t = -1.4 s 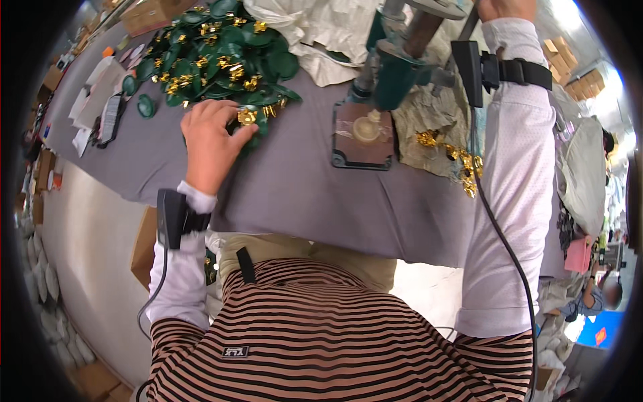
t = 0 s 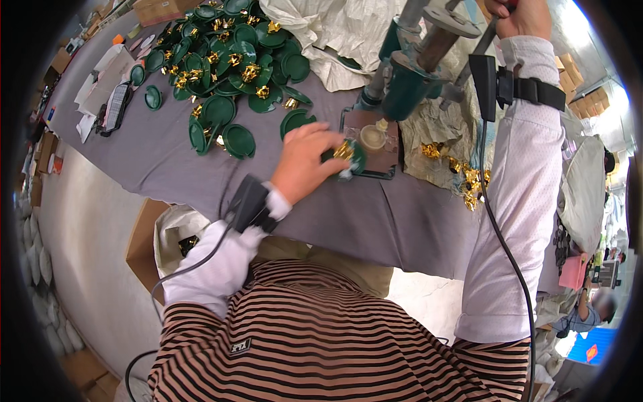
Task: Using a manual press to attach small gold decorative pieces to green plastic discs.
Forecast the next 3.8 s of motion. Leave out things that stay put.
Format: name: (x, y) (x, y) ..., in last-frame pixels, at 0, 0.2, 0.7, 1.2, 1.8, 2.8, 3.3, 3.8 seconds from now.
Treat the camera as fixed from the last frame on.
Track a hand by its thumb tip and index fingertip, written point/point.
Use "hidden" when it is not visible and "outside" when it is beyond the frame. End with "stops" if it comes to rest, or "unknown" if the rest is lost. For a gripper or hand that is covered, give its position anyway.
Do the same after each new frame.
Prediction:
green disc with gold ornament: (347, 157) (301, 184) (299, 189) (299, 189) (299, 189) (288, 203) (283, 210) hidden
green disc with gold ornament: (297, 125) (297, 125) (302, 154) (322, 136) (353, 133) (375, 137) (303, 186) hidden
press lever with red knob: (487, 37) (487, 39) (487, 43) (478, 43) (476, 45) (509, 83) hidden hidden
left hand: (343, 165)/(340, 143) (295, 191)/(293, 169) (273, 171)/(290, 161) (328, 139)/(328, 128) (354, 134)/(347, 100) (371, 139)/(364, 111) (295, 195)/(294, 174) (207, 193)/(211, 184)
right hand: outside outside outside outside outside (599, 125)/(554, 97) unknown

